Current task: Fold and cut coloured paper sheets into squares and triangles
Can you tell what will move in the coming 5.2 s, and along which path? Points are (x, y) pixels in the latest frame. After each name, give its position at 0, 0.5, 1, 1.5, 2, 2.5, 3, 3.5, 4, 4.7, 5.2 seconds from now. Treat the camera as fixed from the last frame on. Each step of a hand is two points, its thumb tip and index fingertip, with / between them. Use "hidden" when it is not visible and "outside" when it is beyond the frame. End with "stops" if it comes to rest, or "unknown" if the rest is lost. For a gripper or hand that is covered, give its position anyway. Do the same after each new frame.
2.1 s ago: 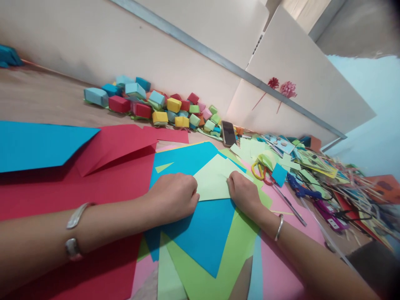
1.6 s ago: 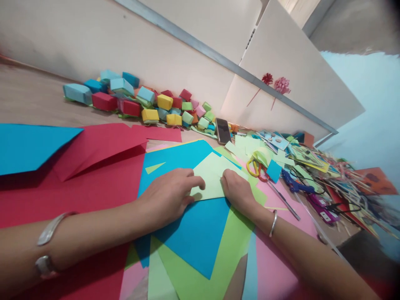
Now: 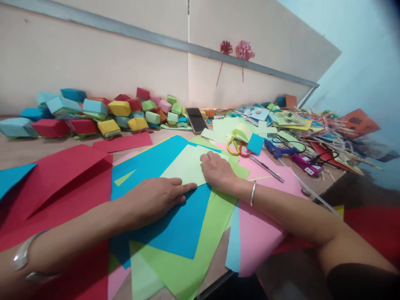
left hand: (181, 192)/(196, 186) (180, 192)/(195, 187) (179, 192)/(195, 186) (180, 201)/(188, 189) (173, 210)/(155, 219) (182, 192)/(178, 187) (187, 198)/(176, 200) (185, 193)/(178, 202) (165, 171)/(174, 163) (184, 178)/(179, 175) (182, 172)/(167, 155)
right hand: (207, 164)/(203, 163) (211, 178)/(204, 175) (231, 182)/(223, 175) (206, 189)/(205, 188) (205, 184)/(205, 185) (201, 181)/(201, 183) (209, 180)/(204, 182) (214, 176)/(214, 182) (221, 170)/(213, 172) (216, 170)/(215, 175) (218, 171)/(216, 166)

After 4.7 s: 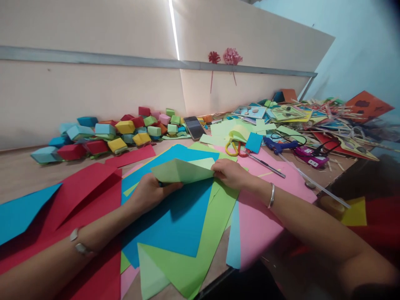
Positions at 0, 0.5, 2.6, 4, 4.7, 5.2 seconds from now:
slim metal craft knife: (267, 166) (267, 166) hidden (223, 174) (223, 176) (221, 177)
left hand: (183, 184)/(180, 181) (182, 178)/(168, 164) (189, 187)/(197, 174) (190, 188)/(199, 176) stops
right hand: (215, 173)/(215, 178) (217, 173)/(214, 169) unknown

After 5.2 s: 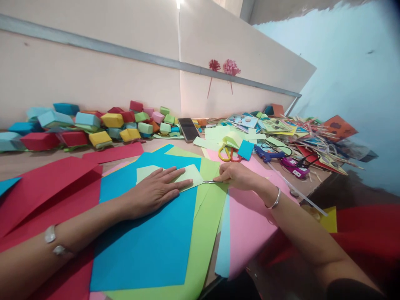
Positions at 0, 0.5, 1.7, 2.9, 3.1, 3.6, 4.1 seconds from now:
pale green paper sheet: (178, 175) (178, 176) (179, 176) (175, 183) (173, 182) (171, 184) (170, 186)
slim metal craft knife: (213, 182) (210, 185) (203, 185) (197, 197) (189, 199) (180, 204) (181, 205)
left hand: (181, 190)/(192, 182) (182, 192)/(192, 182) (182, 191)/(190, 178) (178, 198)/(192, 188) stops
right hand: (223, 180)/(214, 184) (217, 184)/(211, 188) (214, 184)/(205, 189) (209, 196)/(198, 202) (203, 199)/(192, 205) (193, 204)/(181, 208) (195, 208)/(179, 209)

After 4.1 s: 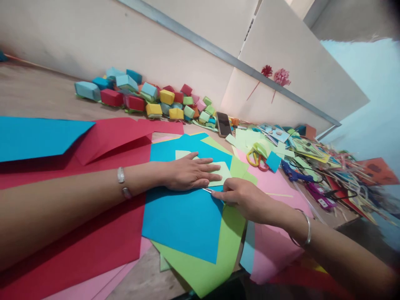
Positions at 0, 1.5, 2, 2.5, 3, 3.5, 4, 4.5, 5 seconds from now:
pale green paper sheet: (207, 171) (206, 172) (198, 172) (199, 174) (199, 175) (202, 175) (204, 175) (203, 177) (201, 181)
slim metal craft knife: (211, 192) (205, 189) (199, 190) (195, 192) (192, 194) (192, 194) (231, 157) (265, 176) (265, 176)
left hand: (210, 184)/(220, 179) (197, 169)/(216, 159) (206, 170)/(219, 140) (177, 195)/(178, 179) (182, 193)/(180, 181) (184, 196)/(184, 182) (184, 196)/(184, 181) (184, 192)/(186, 182) (201, 174)/(192, 171)
right hand: (223, 198)/(207, 195) (221, 198)/(205, 191) (210, 199)/(197, 193) (209, 201)/(196, 195) (204, 202)/(191, 197) (205, 201)/(191, 198) (237, 169)/(220, 162) (219, 174)/(216, 171) (218, 182)/(218, 178)

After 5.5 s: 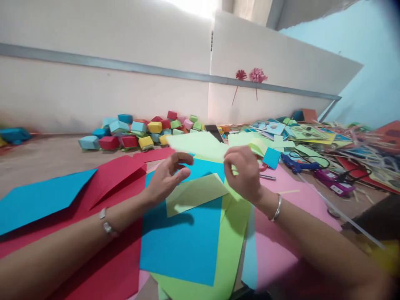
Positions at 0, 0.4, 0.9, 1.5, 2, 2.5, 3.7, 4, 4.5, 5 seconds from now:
pointed pale green paper piece: (200, 146) (195, 164) (205, 168) (203, 167) (204, 167) (209, 172) (210, 196) (210, 195) (216, 202) (232, 149)
left hand: (191, 162)/(189, 164) (191, 159)/(189, 157) (193, 161)/(186, 168) (194, 164)/(185, 168) (193, 161)/(186, 166) (193, 168)/(189, 166) (208, 181)/(199, 193) (208, 194)/(199, 197) (212, 196)/(204, 200) (186, 159)/(182, 162)
right hand: (226, 158)/(224, 167) (212, 161)/(217, 162) (217, 168)/(216, 167) (217, 162)/(222, 167) (218, 167)/(223, 167) (225, 168)/(226, 166) (222, 177)/(215, 180) (221, 175)/(214, 178) (216, 185)/(219, 192) (239, 148)/(240, 151)

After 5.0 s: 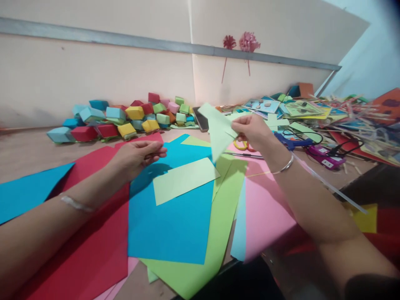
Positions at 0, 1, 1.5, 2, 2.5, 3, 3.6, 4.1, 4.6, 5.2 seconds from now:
pale green paper sheet: (185, 180) (193, 174) (188, 174) (190, 173) (190, 173) (192, 171) (190, 172) stops
slim metal craft knife: (250, 155) (232, 155) (220, 152) (215, 164) (216, 166) (213, 157) (209, 170) (209, 165) (208, 170) (210, 164)
left hand: (169, 145)/(166, 149) (188, 169)/(187, 156) (179, 168)/(187, 155) (185, 169)/(184, 171) (182, 170)/(192, 170) (188, 171)/(191, 159) (183, 169)/(189, 171) (184, 170)/(188, 171) (182, 169)/(191, 171) (184, 169)/(189, 159)
right hand: (227, 129)/(227, 133) (243, 156)/(236, 154) (231, 152)/(226, 153) (226, 163)/(220, 163) (225, 160)/(214, 163) (223, 158)/(216, 161) (220, 166)/(205, 171) (219, 162)/(206, 163) (218, 168)/(203, 171) (220, 164)/(205, 162)

